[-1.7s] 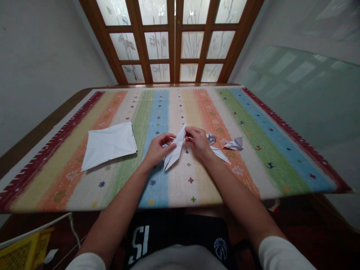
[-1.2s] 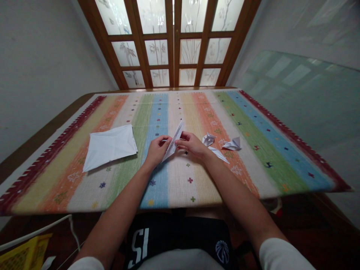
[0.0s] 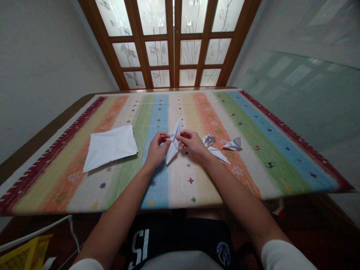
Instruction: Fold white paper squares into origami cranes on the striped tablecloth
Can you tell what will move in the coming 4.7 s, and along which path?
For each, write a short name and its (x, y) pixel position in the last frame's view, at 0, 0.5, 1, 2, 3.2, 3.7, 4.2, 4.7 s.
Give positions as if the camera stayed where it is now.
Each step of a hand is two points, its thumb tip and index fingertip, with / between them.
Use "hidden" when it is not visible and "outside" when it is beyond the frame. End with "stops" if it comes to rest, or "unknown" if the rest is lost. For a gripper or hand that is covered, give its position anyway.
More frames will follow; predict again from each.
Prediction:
white origami paper: (174, 143) (173, 141) (172, 142) (171, 144) (172, 143) (169, 147) (168, 149) (169, 153)
left hand: (171, 141)/(170, 138) (176, 144)/(171, 141) (172, 139)/(169, 139) (170, 139)/(166, 142) (171, 137)/(167, 142) (167, 142)/(164, 144) (165, 139)/(165, 139) (163, 142)/(163, 146)
right hand: (173, 137)/(177, 138) (172, 142)/(177, 138) (175, 141)/(176, 135) (171, 141)/(175, 137) (175, 138)/(177, 138) (173, 141)/(176, 143) (172, 144)/(175, 145) (172, 147)/(174, 148)

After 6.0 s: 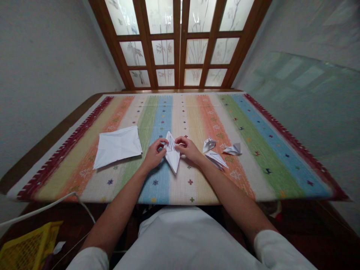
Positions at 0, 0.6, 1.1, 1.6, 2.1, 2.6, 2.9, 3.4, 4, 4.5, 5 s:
white origami paper: (172, 153) (175, 156) (172, 158) (177, 151) (173, 147) (172, 139) (170, 137) (171, 138) (170, 142) stops
left hand: (166, 150)/(168, 144) (170, 149)/(171, 143) (167, 147)/(170, 139) (172, 148)/(169, 146) (170, 146)/(170, 144) (169, 145)/(167, 139) (172, 149)/(168, 143) (166, 149)/(169, 146) (170, 153)/(173, 149) (168, 149)/(165, 146) (166, 151)/(160, 146)
right hand: (174, 148)/(176, 144) (177, 150)/(171, 139) (173, 148)/(171, 139) (176, 139)/(181, 136) (172, 144)/(172, 142) (174, 142)/(175, 135) (173, 150)/(173, 131) (183, 138)/(179, 141) (175, 144)/(179, 127) (176, 141)/(180, 136) (182, 139)/(181, 136)

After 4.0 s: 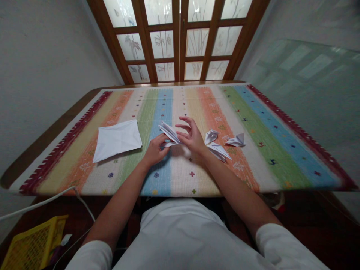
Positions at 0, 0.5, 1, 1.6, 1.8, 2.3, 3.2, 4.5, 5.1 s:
white origami paper: (170, 135) (171, 134) (171, 136) (176, 140) (176, 143) (171, 142) (169, 138) (171, 136) (168, 133)
left hand: (171, 146)/(174, 142) (169, 142)/(166, 139) (166, 144)/(160, 139) (162, 136)/(161, 132) (170, 144)/(167, 134) (162, 139)/(159, 122) (156, 134)/(153, 132) (161, 136)/(159, 129) (158, 132)/(154, 125)
right hand: (175, 137)/(179, 119) (176, 133)/(180, 129) (182, 132)/(181, 128) (181, 129)/(181, 131) (179, 133)/(178, 133) (181, 132)/(176, 136) (181, 133)/(179, 129) (183, 125)/(183, 124) (180, 134)/(181, 127)

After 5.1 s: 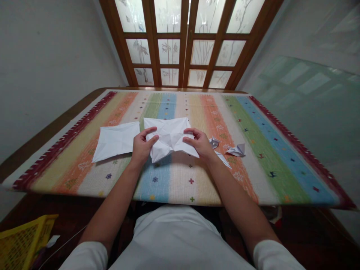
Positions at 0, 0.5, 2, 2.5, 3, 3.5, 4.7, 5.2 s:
white origami paper: (170, 138) (175, 149) (170, 148) (120, 140) (124, 138) (120, 141) stops
white origami crane: (214, 143) (214, 143) (214, 143) (214, 143) (214, 143) (211, 146) (184, 138) (181, 137)
left hand: (160, 136)/(156, 128) (162, 150)/(163, 139) (157, 144)/(160, 135) (109, 136)/(106, 134) (129, 130)/(128, 126) (163, 143)/(165, 139) (184, 145)/(178, 139) (184, 147)/(175, 147)
right hand: (181, 139)/(183, 132) (187, 150)/(185, 143) (186, 180)/(171, 181) unknown

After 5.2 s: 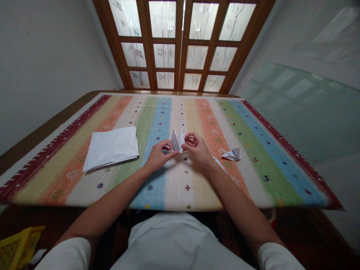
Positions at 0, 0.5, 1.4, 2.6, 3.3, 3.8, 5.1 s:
white origami crane: (177, 143) (177, 141) (176, 145) (180, 152) (182, 159) (183, 162) (176, 149)
left hand: (180, 152)/(170, 152) (177, 150)/(176, 147) (172, 145)/(170, 143) (177, 150)/(173, 147) (181, 158)/(177, 155) (181, 162)/(178, 159) (178, 149)/(174, 146)
right hand: (181, 146)/(186, 139) (178, 150)/(179, 144) (180, 146)/(180, 151) (186, 139)/(181, 131) (183, 140)/(180, 142) (182, 146)/(183, 143) (175, 148)/(176, 148)

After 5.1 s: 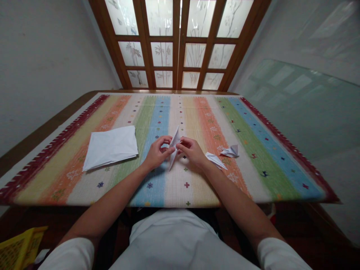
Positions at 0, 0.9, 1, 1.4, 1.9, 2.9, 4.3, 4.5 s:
left hand: (176, 147)/(172, 145) (176, 147)/(171, 151) (176, 147)/(171, 151) (172, 144)/(172, 145) (171, 142)/(170, 144) (176, 146)/(170, 145) stops

